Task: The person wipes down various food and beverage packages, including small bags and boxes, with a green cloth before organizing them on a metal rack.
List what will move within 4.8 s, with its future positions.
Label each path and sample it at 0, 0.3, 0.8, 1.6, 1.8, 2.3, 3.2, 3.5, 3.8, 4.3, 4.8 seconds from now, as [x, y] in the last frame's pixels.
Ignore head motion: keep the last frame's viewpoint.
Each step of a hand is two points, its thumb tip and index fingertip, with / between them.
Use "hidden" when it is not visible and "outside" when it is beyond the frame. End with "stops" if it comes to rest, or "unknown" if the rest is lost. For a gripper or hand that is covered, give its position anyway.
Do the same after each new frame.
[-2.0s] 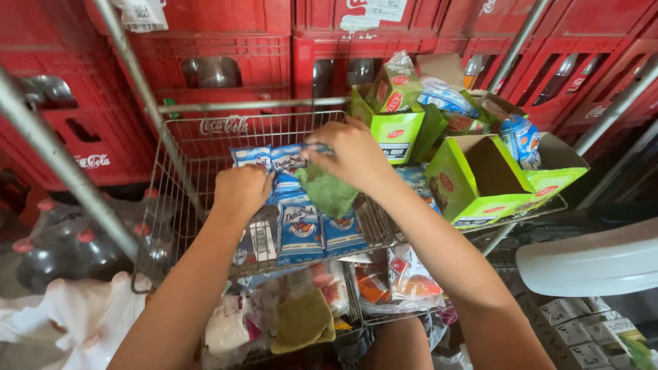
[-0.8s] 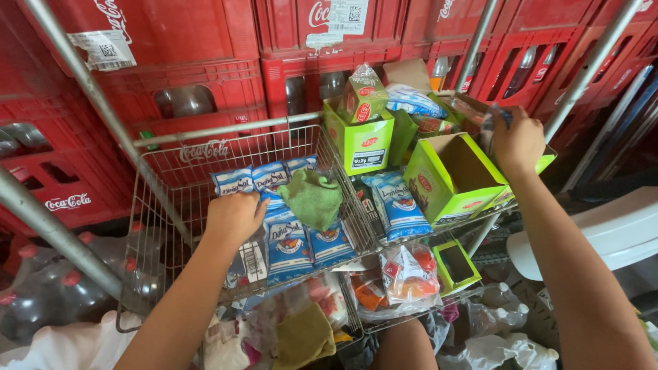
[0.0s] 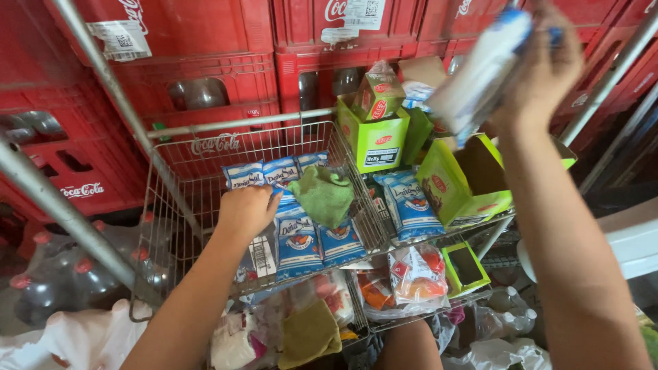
green cloth: [324, 195] [324, 195] [324, 195] [324, 195] [324, 195] [324, 195] [324, 195] [305, 201] [313, 203] [234, 184] [255, 164]
blue and white Doña Sal salt bag: [481, 74] [342, 122] [276, 177] [289, 171] [283, 179] [267, 186] [262, 179] [246, 178] [222, 168] [235, 175] [272, 190]
left hand: [279, 195]/[262, 207] [294, 192]/[273, 163] [295, 206]/[258, 178] [269, 185]/[266, 158] [256, 169]/[263, 156] [238, 166]/[248, 136] [252, 148]/[267, 165] [221, 155]/[243, 169] [190, 156]/[218, 167] [215, 160]/[242, 158] [248, 147]/[252, 156]
right hand: [537, 19]/[538, 10] [368, 70]/[361, 57] [272, 133]/[263, 120] [317, 117]/[291, 114] [296, 121]/[275, 125] [262, 166]/[263, 174] [269, 151]/[269, 163] [273, 180]/[287, 157] [321, 211]/[296, 192] [252, 197]/[239, 169] [270, 159]/[263, 140]

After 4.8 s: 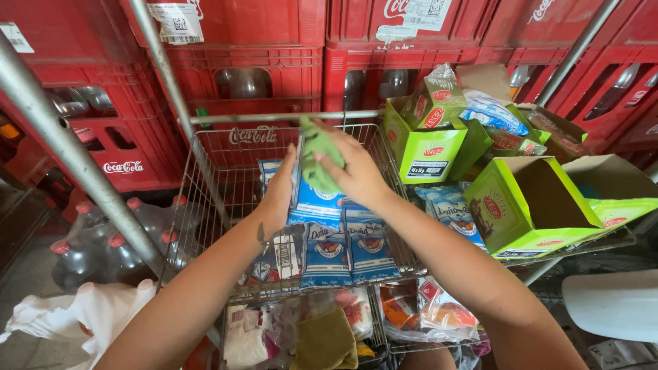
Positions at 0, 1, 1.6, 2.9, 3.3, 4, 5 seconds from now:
green cloth: [321, 159] [301, 189] [311, 175] [308, 190] [317, 187] [334, 194] [316, 203]
blue and white Doña Sal salt bag: [318, 187] [281, 158] [289, 171] [275, 156] [279, 161] [305, 154] [254, 145]
left hand: [297, 140]/[296, 149] [242, 139]/[283, 136] [252, 137]/[289, 136] [231, 132]/[268, 131] [236, 128]/[272, 144] [279, 138]/[298, 168] [236, 121]/[256, 134]
right hand: [316, 155]/[311, 134] [297, 212]/[287, 187] [306, 176]/[289, 147] [307, 184]/[292, 172] [298, 209]/[299, 148] [306, 164]/[310, 169] [295, 161]/[296, 173]

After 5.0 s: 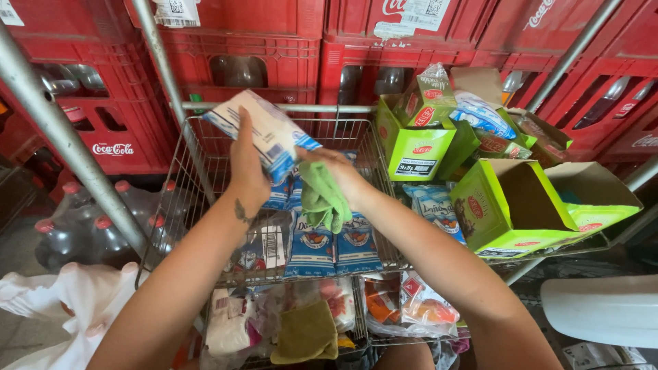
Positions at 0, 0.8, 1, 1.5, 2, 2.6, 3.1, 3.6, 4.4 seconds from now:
green cloth: [323, 195] [325, 147] [305, 138] [289, 161] [323, 125] [274, 180] [302, 147] [312, 133] [280, 180]
blue and white Doña Sal salt bag: [262, 134] [272, 159] [261, 158] [278, 169] [297, 176] [258, 150] [300, 188] [295, 179] [254, 151]
left hand: [246, 108]/[263, 123] [256, 124]/[268, 144] [234, 124]/[256, 140] [254, 135]/[284, 132] [277, 137]/[296, 151] [230, 131]/[261, 126] [265, 128]/[285, 132] [246, 123]/[272, 131] [203, 131]/[249, 123]
right hand: [303, 152]/[303, 165] [327, 139]/[338, 117] [310, 141]/[324, 102] [282, 164]/[267, 136] [332, 123]/[330, 95] [276, 189]/[259, 162] [303, 146]/[303, 126] [321, 130]/[318, 110] [284, 193]/[278, 175]

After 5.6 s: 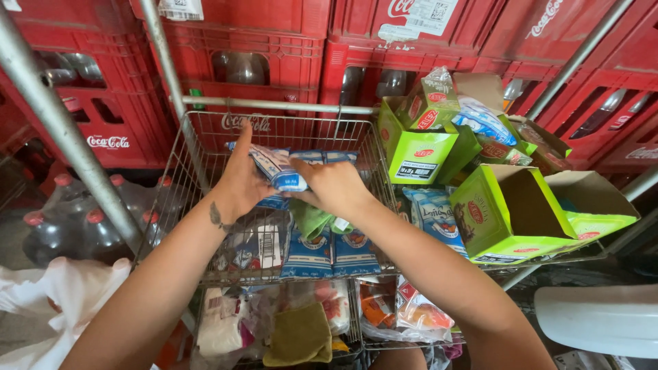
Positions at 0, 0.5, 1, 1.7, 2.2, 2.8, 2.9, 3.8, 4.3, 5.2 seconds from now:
green cloth: [315, 217] [311, 200] [311, 201] [347, 173] [334, 175] [334, 176] [334, 176] [334, 179] [328, 198] [337, 193]
blue and white Doña Sal salt bag: [276, 168] [296, 145] [286, 144] [269, 161] [265, 208] [265, 225] [265, 225] [275, 222] stops
left hand: [247, 116]/[278, 148] [277, 141]/[270, 155] [265, 132]/[278, 146] [255, 129]/[263, 152] [267, 156]/[268, 186] [276, 181]/[264, 205] [275, 182]/[263, 206] [225, 170]/[238, 178] [289, 133]/[298, 158] [303, 198]/[285, 218]
right hand: [292, 195]/[294, 162] [299, 149]/[301, 158] [312, 153]/[313, 165] [340, 127]/[350, 139] [330, 132]/[334, 144] [329, 129]/[333, 144] [328, 130]/[332, 145] [325, 136]/[333, 146] [318, 188]/[327, 189] [349, 179]/[350, 163]

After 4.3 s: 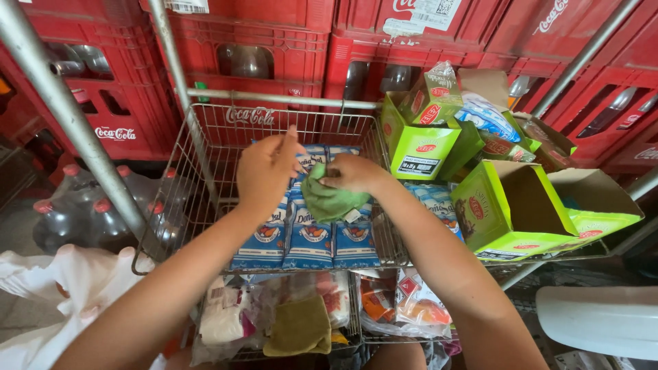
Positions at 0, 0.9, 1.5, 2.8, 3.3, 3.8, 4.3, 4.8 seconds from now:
green cloth: [332, 195] [341, 190] [347, 183] stops
blue and white Doña Sal salt bag: [487, 117] [487, 117] [487, 117] [479, 93] [540, 78] [478, 62] [310, 129] [310, 140]
left hand: [294, 129]/[302, 154] [306, 195]/[288, 215] [318, 196]/[295, 216] [327, 211]/[306, 228] [327, 212]/[308, 227] [324, 202]/[308, 215] [258, 158]/[285, 174] [277, 143]/[290, 164]
right hand: [322, 185]/[331, 186] [354, 176]/[355, 160] [354, 182]/[356, 166] [498, 104]/[478, 86] [565, 57]/[567, 65] [515, 24]/[507, 41] [316, 98]/[316, 107] [324, 118]/[324, 124]

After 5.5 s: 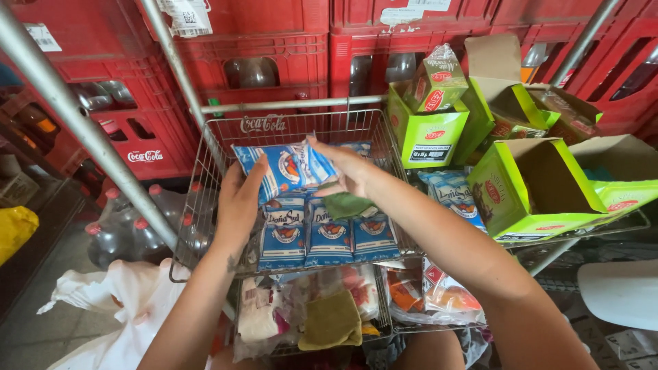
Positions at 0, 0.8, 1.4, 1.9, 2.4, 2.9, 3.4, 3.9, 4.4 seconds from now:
green cloth: [347, 202] [347, 202] [347, 202] [347, 202] [347, 202] [347, 202] [347, 202] [342, 190] [320, 129]
blue and white Doña Sal salt bag: [287, 169] [294, 170] [290, 162] [286, 162] [314, 193] [325, 198] [311, 174] [282, 147] [268, 149]
left hand: [260, 152]/[266, 165] [292, 155]/[281, 177] [281, 141]/[282, 163] [250, 145]/[259, 165] [300, 157]/[327, 188] [349, 158]/[337, 172] [300, 139]/[303, 156] [254, 130]/[273, 137] [231, 135]/[261, 135]
right hand: [304, 139]/[306, 155] [299, 138]/[294, 179] [306, 133]/[294, 176] [299, 155]/[306, 138] [312, 176]/[296, 145] [307, 141]/[306, 129] [335, 148]/[337, 150] [345, 208]/[323, 174] [324, 122]/[324, 102]

